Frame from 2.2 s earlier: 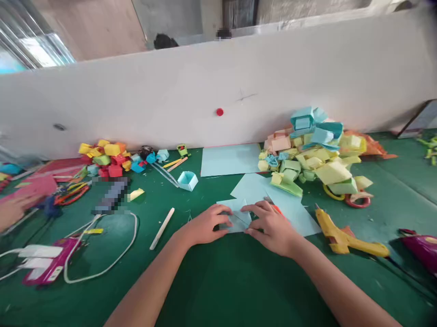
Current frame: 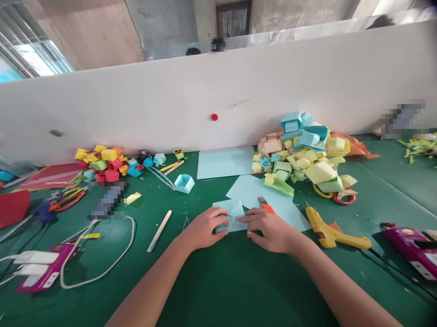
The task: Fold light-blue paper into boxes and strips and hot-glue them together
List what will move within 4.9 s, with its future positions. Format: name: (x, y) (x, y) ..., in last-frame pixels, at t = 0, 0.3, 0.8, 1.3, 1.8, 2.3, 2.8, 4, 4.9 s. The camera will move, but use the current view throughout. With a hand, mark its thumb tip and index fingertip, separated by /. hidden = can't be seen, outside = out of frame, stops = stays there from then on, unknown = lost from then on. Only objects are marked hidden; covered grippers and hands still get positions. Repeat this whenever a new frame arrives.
left hand: (226, 233)/(229, 228) (229, 233)/(230, 229) (229, 231)/(236, 222) (229, 237)/(233, 227) (229, 238)/(232, 226) (228, 230)/(232, 222) (233, 230)/(231, 223) (219, 218)/(222, 221) (223, 236)/(233, 222)
right hand: (250, 233)/(251, 242) (248, 233)/(248, 241) (241, 232)/(241, 240) (243, 222)/(234, 218) (247, 221)/(238, 214) (247, 221)/(240, 214) (240, 232)/(230, 223) (245, 216)/(240, 213) (244, 215)/(238, 216)

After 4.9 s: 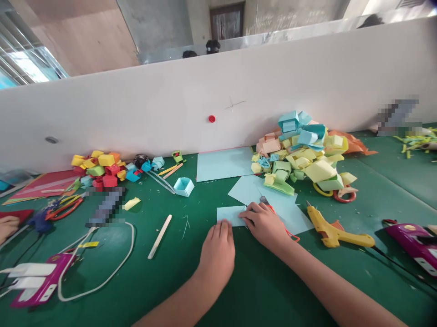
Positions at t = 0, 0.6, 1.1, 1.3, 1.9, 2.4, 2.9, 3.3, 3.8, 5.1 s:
left hand: (225, 239)/(234, 224) (224, 234)/(233, 226) (222, 228)/(229, 226) (225, 232)/(231, 224) (228, 239)/(231, 225) (225, 228)/(229, 232) (224, 229)/(228, 233) (224, 232)/(231, 230) (224, 235)/(231, 228) (224, 219)/(226, 213)
right hand: (245, 216)/(240, 218) (246, 217)/(242, 220) (244, 220)/(240, 221) (245, 224)/(240, 221) (239, 252)/(233, 226) (241, 244)/(237, 225) (242, 223)/(241, 227) (250, 237)/(237, 223) (241, 250)/(235, 223) (237, 215)/(235, 211)

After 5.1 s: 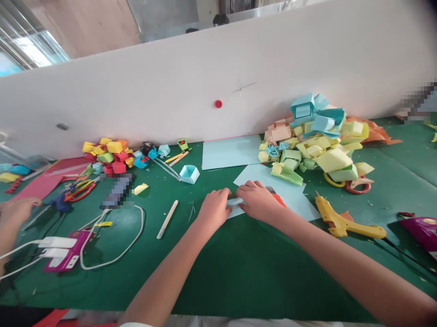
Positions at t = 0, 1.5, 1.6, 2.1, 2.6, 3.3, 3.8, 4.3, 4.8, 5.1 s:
light-blue folding paper: (235, 206) (236, 211) (236, 210) (237, 214) (240, 221) (242, 223) (239, 220) (239, 221) (239, 219) (236, 216)
left hand: (228, 206)/(230, 200) (232, 232)/(237, 213) (233, 232)/(238, 212) (224, 220)/(233, 213) (222, 220)/(227, 206) (219, 225)/(226, 232) (217, 224)/(229, 225) (240, 243)/(243, 232) (230, 235)/(239, 234) (235, 231)/(238, 233)
right hand: (241, 202)/(239, 199) (240, 228)/(236, 202) (240, 229)/(236, 203) (249, 216)/(240, 209) (251, 215)/(241, 209) (254, 214)/(239, 205) (262, 228)/(241, 227) (257, 233)/(242, 225) (254, 236)/(242, 224) (249, 225)/(244, 226)

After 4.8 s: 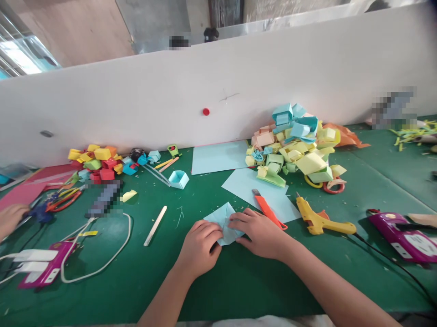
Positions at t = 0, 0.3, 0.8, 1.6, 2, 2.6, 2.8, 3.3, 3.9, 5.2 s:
left hand: (217, 240)/(226, 238) (221, 235)/(224, 237) (214, 227)/(219, 226) (214, 242)/(224, 227) (225, 253)/(224, 231) (217, 244)/(224, 233) (214, 226)/(216, 234) (217, 226)/(217, 209) (212, 224)/(216, 215) (223, 249)/(226, 226)
right hand: (239, 240)/(228, 228) (234, 229)/(230, 231) (231, 217)/(227, 215) (230, 216)/(230, 208) (230, 216)/(232, 215) (230, 241)/(227, 217) (228, 237)/(228, 215) (228, 218)/(222, 206) (229, 215)/(227, 218) (236, 245)/(224, 228)

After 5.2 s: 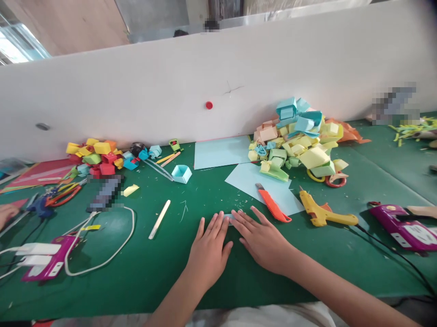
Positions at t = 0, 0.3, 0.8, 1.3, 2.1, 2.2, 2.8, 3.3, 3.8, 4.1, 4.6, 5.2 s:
light-blue folding paper: (229, 220) (231, 220) (234, 219) (231, 201) (229, 205) (229, 205) (231, 205) (230, 203) (230, 205) (233, 203) (232, 207) (231, 208)
left hand: (228, 241)/(231, 219) (233, 249)/(231, 219) (225, 224)/(229, 218) (227, 204)/(231, 196) (226, 207)/(231, 197) (227, 207)/(231, 198) (228, 207)/(233, 199) (227, 206)/(231, 200) (224, 210)/(230, 193) (223, 209)/(234, 196) (227, 214)/(227, 217) (224, 208)/(229, 203)
right hand: (241, 237)/(229, 220) (244, 246)/(234, 221) (250, 241)/(239, 223) (238, 205)/(233, 199) (236, 210)/(230, 199) (236, 210)/(231, 199) (236, 211)/(231, 199) (236, 210)/(232, 193) (243, 200)/(239, 190) (245, 195)/(240, 189) (245, 197)/(235, 193) (241, 205)/(233, 204)

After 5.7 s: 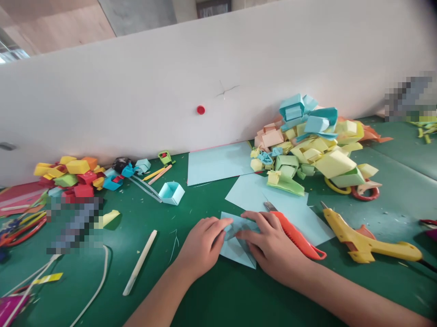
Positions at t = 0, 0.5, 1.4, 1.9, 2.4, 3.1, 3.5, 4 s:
left hand: (222, 232)/(233, 221) (217, 231)/(229, 234) (207, 223)/(210, 220) (231, 248)/(234, 240) (229, 241)/(234, 241) (229, 240)/(228, 244) (230, 244)/(228, 245) (229, 242)/(233, 245)

